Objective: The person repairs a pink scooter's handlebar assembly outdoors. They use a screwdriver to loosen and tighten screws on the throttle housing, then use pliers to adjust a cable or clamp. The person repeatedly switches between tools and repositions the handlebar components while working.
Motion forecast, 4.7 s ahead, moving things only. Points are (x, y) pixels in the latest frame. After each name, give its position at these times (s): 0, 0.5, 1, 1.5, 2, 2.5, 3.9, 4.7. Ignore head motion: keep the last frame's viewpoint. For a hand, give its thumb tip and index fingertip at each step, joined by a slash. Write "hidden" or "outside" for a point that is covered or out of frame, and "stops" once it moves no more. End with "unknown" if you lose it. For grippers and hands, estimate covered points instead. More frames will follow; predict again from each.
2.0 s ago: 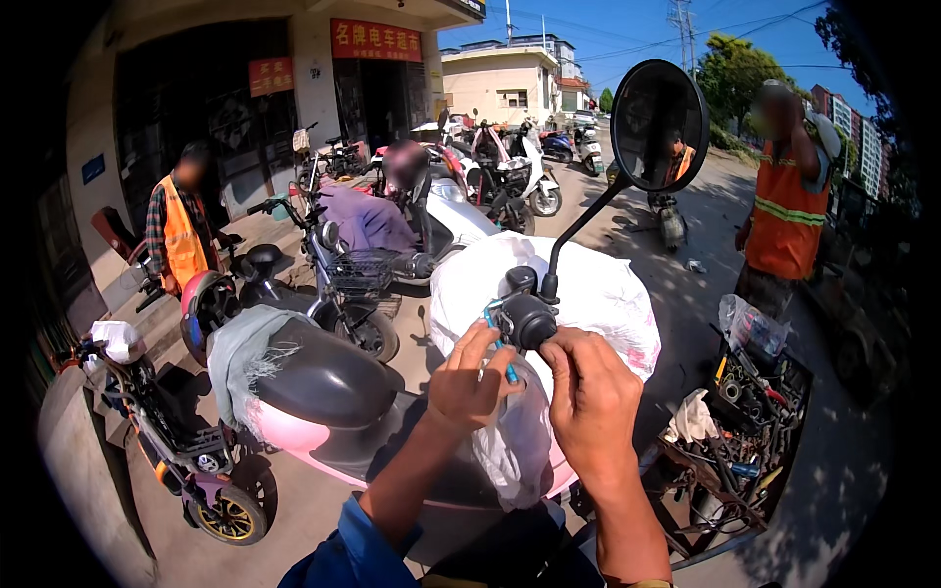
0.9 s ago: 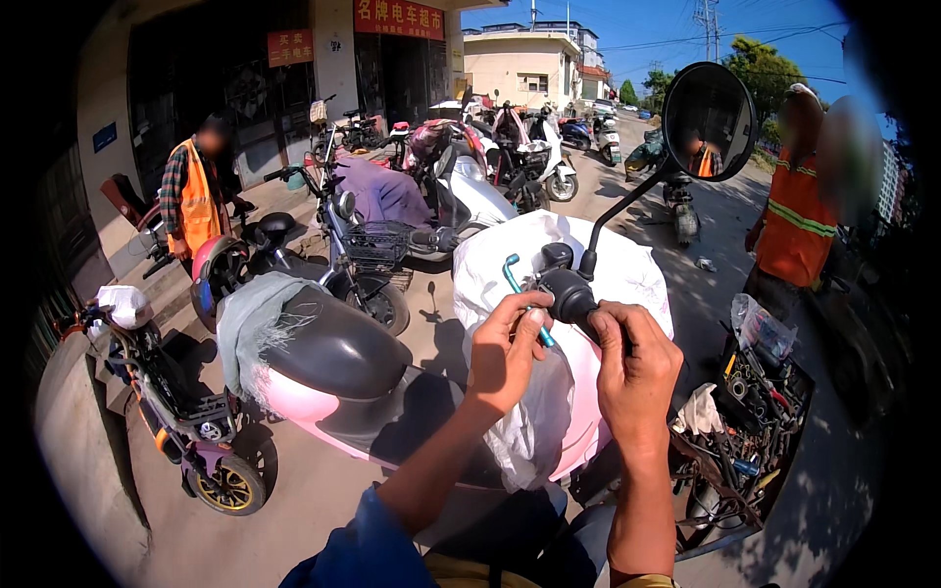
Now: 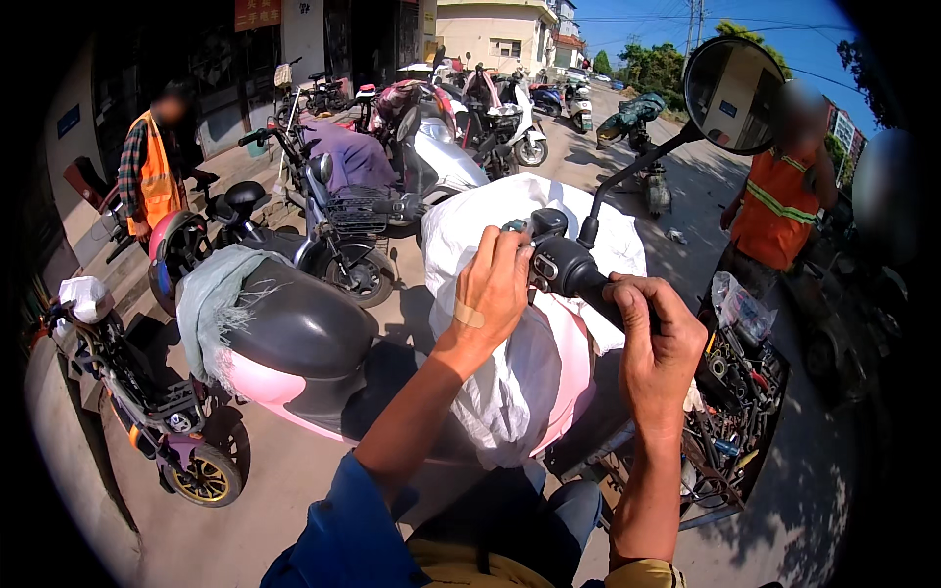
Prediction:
teal L-shaped socket wrench: (516, 229) (523, 224) (520, 233) (490, 285) (497, 271) (500, 282) stops
left hand: (525, 250)/(521, 241) (528, 251)/(523, 240) (518, 245)/(520, 258) (487, 274)/(491, 270) (501, 276)/(481, 284) (502, 291)/(490, 276) (457, 299)/(479, 267) (455, 267)/(479, 254)
right hand: (629, 287)/(621, 293) (630, 287)/(624, 284) (622, 291)/(616, 297) (632, 281)/(623, 286) (636, 289)/(625, 288) (634, 290)/(626, 299) (595, 231)/(562, 231) (595, 245)/(565, 245)

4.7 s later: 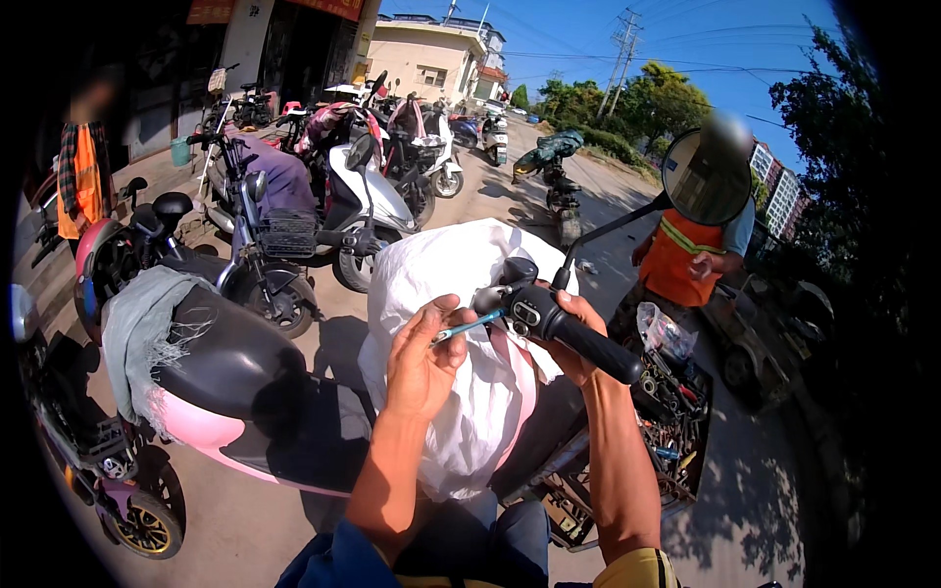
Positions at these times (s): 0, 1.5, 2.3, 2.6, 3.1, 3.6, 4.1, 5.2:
left hand: (430, 311)/(453, 298) (423, 351)/(446, 326) (431, 334)/(446, 312) (415, 318)/(436, 313) (432, 348)/(456, 319) (425, 346)/(441, 317) (445, 349)/(445, 320) (423, 341)/(431, 350)
right hand: (564, 291)/(529, 289) (564, 290)/(528, 287) (563, 288)/(530, 286) (564, 286)/(532, 285) (577, 284)/(539, 280) (498, 319)/(488, 307) (494, 306)/(485, 299) (498, 305)/(490, 303)

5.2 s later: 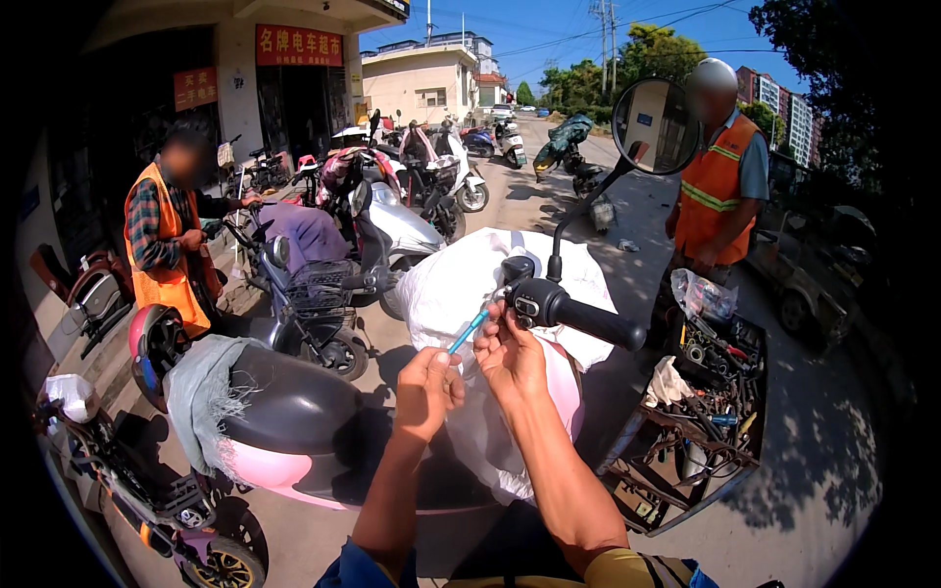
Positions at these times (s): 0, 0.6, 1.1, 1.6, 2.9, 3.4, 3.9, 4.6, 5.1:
teal L-shaped socket wrench: (468, 332) (488, 288) (514, 283) (513, 287) (476, 305) (488, 298) (476, 309) (472, 307) (465, 313)
left hand: (445, 355)/(456, 362) (502, 298)/(493, 296) (503, 288)/(494, 287) (501, 293)/(495, 287) (453, 319)/(450, 319) (470, 319)/(472, 306) (476, 322)/(469, 305) (461, 342)/(459, 308) (453, 333)/(446, 309)
right hand: (509, 308)/(502, 308) (505, 308)/(495, 301) (505, 315)/(495, 303) (507, 309)/(496, 302) (486, 312)/(483, 315) (500, 306)/(487, 307) (498, 293)/(479, 289) (500, 282)/(487, 293) (501, 283)/(486, 290)

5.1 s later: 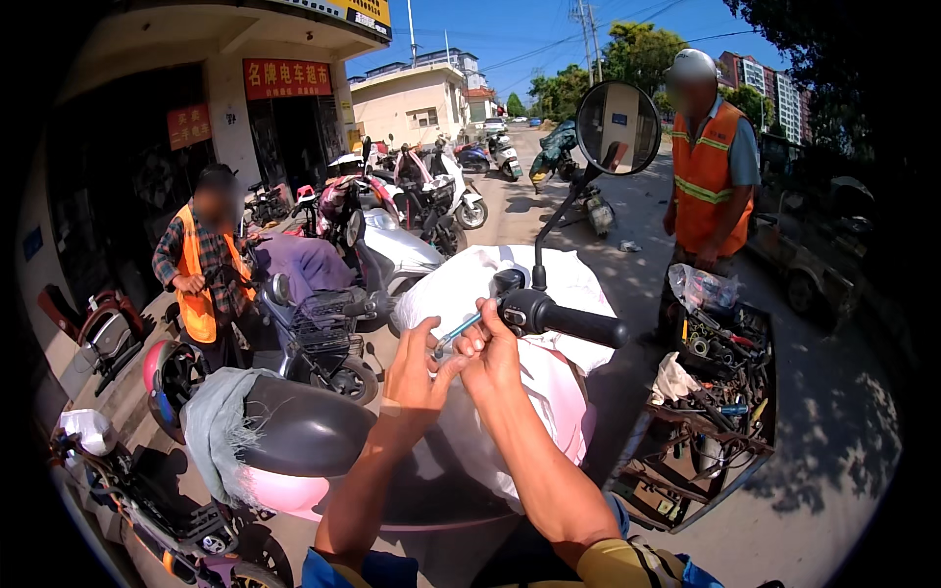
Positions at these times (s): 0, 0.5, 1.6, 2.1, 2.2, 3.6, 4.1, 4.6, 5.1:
teal L-shaped socket wrench: (460, 329) (464, 320) (469, 318) (464, 316) (468, 316) (468, 377) (488, 373) (488, 427) (483, 444)
small black clamp bracket: hidden hidden hidden hidden hidden hidden (495, 310) (437, 411) (476, 555)
left hand: (449, 349)/(442, 327) (428, 316)/(445, 332) (445, 349)/(443, 328) (443, 356)/(444, 328) (444, 349)/(443, 327) (491, 307)/(486, 302) (498, 310)/(508, 293) (427, 401)/(442, 399) (470, 541)/(483, 539)
right hand: (492, 298)/(479, 306) (497, 298)/(479, 300) (492, 291)/(483, 305) (491, 290)/(484, 308) (493, 291)/(484, 307) (484, 319)/(473, 322) (495, 325)/(482, 330) (493, 427)/(493, 447) (477, 564)/(472, 539)

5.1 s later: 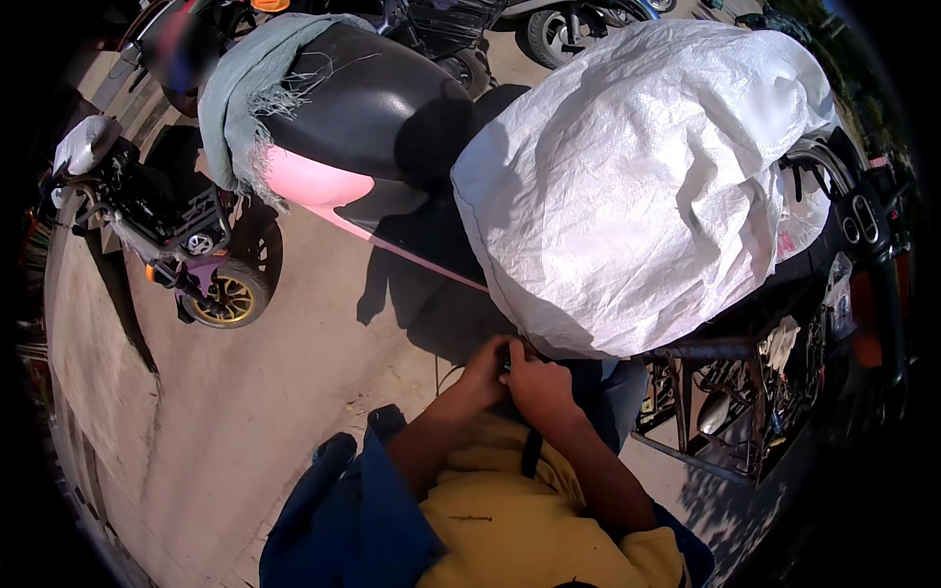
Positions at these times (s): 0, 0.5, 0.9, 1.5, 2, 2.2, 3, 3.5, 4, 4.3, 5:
teal L-shaped socket wrench: (617, 248) (578, 238) (575, 239) (578, 278) (797, 402) (862, 375) (834, 174) (805, 176) (810, 223) (756, 314) (738, 302)
black scooter handlebar with mirror: (864, 220) (864, 220) (864, 220) (864, 220) (864, 220) (864, 220) (860, 228) (822, 246) (829, 252) (847, 262) (850, 271)
black brake master cylinder: (838, 151) (838, 151) (838, 151) (838, 151) (838, 151) (838, 151) (836, 152) (813, 197) (810, 238) (782, 276) (771, 273)
left hand: (507, 336)/(523, 343) (467, 286)/(471, 290) (503, 279)/(502, 275) (515, 252)/(519, 238) (489, 284)/(487, 260) (521, 271)/(520, 241) (864, 369)/(896, 330) (766, 397)/(798, 383) (780, 406)/(789, 377) (812, 408)/(809, 362) (728, 314)/(769, 263)
right hand: (505, 378)/(518, 344) (580, 247)/(601, 213) (577, 250)/(590, 239) (567, 289)/(570, 286) (801, 373)/(786, 354) (873, 354)/(868, 324) (829, 174)/(811, 147) (815, 171)/(785, 147) (816, 225)/(798, 203) (783, 275)/(773, 251) (772, 267)/(756, 265)

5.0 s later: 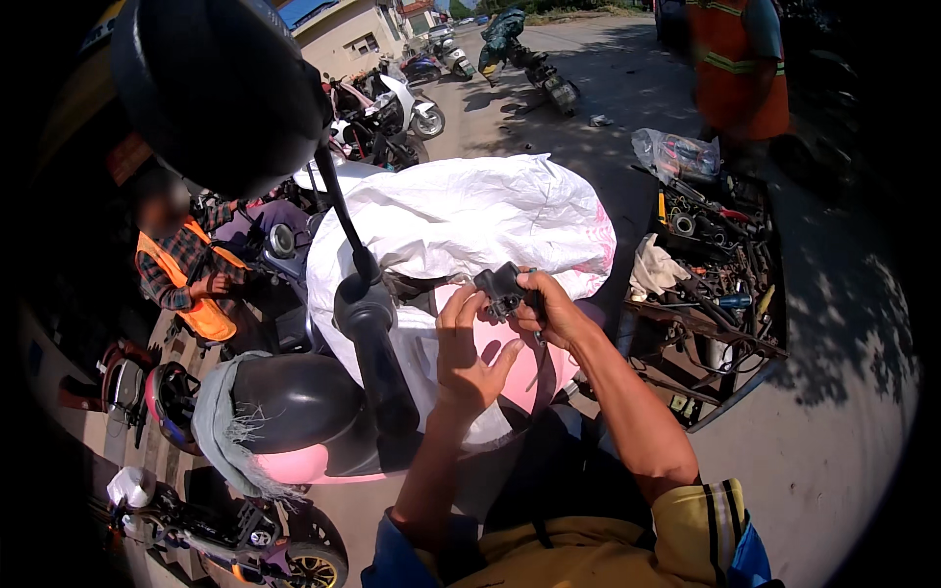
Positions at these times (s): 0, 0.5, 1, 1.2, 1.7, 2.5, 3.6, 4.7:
teal L-shaped socket wrench: (535, 320) (545, 303) (546, 337) (535, 280) (616, 335) (729, 275) hidden hidden
black brake master cylinder: (501, 291) (518, 273) (507, 274) (492, 272) (455, 265) (456, 263) (471, 246) (478, 249)
left hand: (514, 347)/(481, 295) (519, 306)/(499, 256) (518, 314)/(489, 253) (515, 307)/(475, 247) (473, 294)/(438, 247) (483, 289)/(454, 248) (484, 272)/(457, 239) (483, 271)/(464, 248)
right hand: (521, 275)/(518, 286) (534, 250)/(530, 283) (527, 254)/(518, 306) (509, 253)/(505, 298) (617, 332)/(601, 338) (719, 320)/(731, 310) (741, 302)/(734, 306) (745, 316)/(734, 310)

